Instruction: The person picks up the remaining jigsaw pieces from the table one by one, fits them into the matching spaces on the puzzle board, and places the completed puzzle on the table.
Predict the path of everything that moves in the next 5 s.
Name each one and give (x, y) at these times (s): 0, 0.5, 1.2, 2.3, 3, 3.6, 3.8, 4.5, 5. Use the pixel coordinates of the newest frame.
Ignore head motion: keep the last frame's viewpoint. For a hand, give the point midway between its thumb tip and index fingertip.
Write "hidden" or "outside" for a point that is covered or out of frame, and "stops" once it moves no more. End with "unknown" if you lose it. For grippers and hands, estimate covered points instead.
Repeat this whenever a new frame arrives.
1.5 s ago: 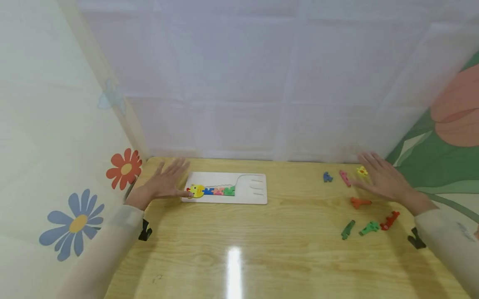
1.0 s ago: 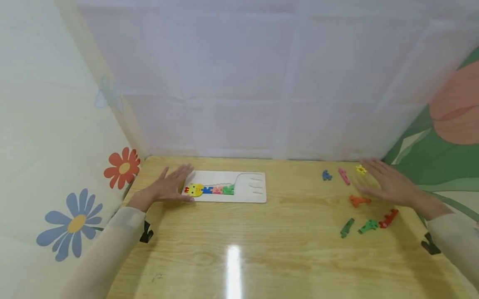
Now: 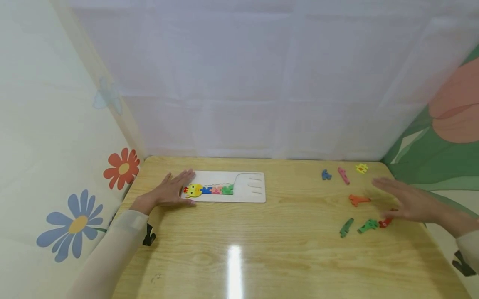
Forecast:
right hand: (368, 199) (370, 212) (374, 218) (374, 220) (376, 221) (375, 221) (375, 220) (374, 219) (374, 215)

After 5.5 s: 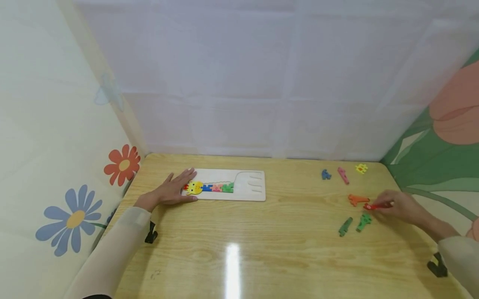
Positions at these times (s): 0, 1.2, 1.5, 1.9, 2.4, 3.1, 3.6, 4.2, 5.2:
long red jigsaw piece: (378, 206) (351, 194) (342, 191) (332, 189) (320, 186) (304, 182) (295, 179) (281, 177) (257, 177)
right hand: (368, 209) (339, 198) (331, 195) (321, 193) (310, 190) (295, 184) (286, 182) (272, 179) (251, 178)

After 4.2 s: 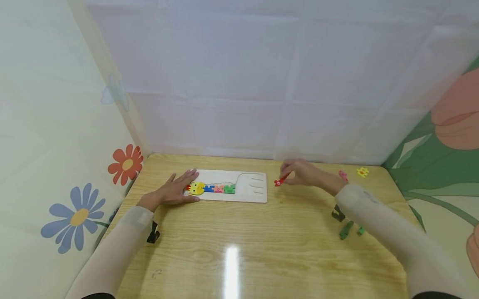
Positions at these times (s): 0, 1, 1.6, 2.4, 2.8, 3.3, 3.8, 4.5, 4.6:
long red jigsaw piece: (283, 179) (259, 178) (250, 179) (236, 181) stops
right hand: (274, 181) (252, 180) (242, 180) (228, 182) (224, 185) (223, 185) (224, 178) (226, 184) (227, 184)

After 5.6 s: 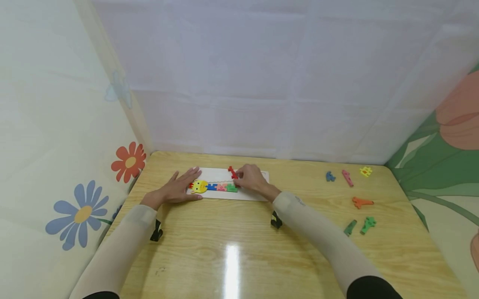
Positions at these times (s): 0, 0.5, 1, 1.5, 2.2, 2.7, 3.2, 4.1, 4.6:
long red jigsaw piece: (234, 174) (230, 176) (227, 176) (223, 177) (221, 180) stops
right hand: (226, 179) (226, 178) (223, 177) (220, 178) (216, 181) (214, 182) stops

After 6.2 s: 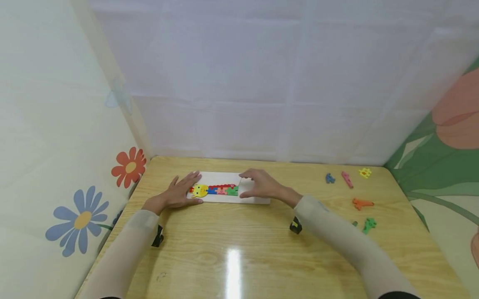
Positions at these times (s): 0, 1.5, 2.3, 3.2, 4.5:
right hand: (231, 186) (268, 183) (293, 177) (322, 171) (352, 170)

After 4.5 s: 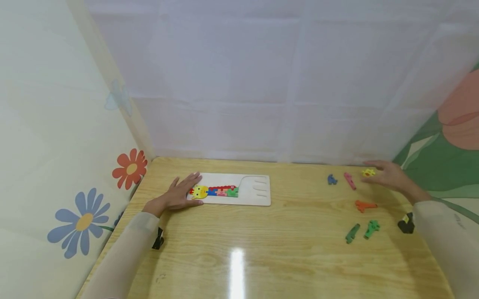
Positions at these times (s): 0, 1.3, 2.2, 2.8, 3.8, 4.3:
small yellow jigsaw piece: (369, 173) (366, 175) (364, 177) (364, 178) (363, 182) (364, 183)
right hand: (354, 171) (354, 181) (355, 179) (355, 179) (355, 181) (356, 184)

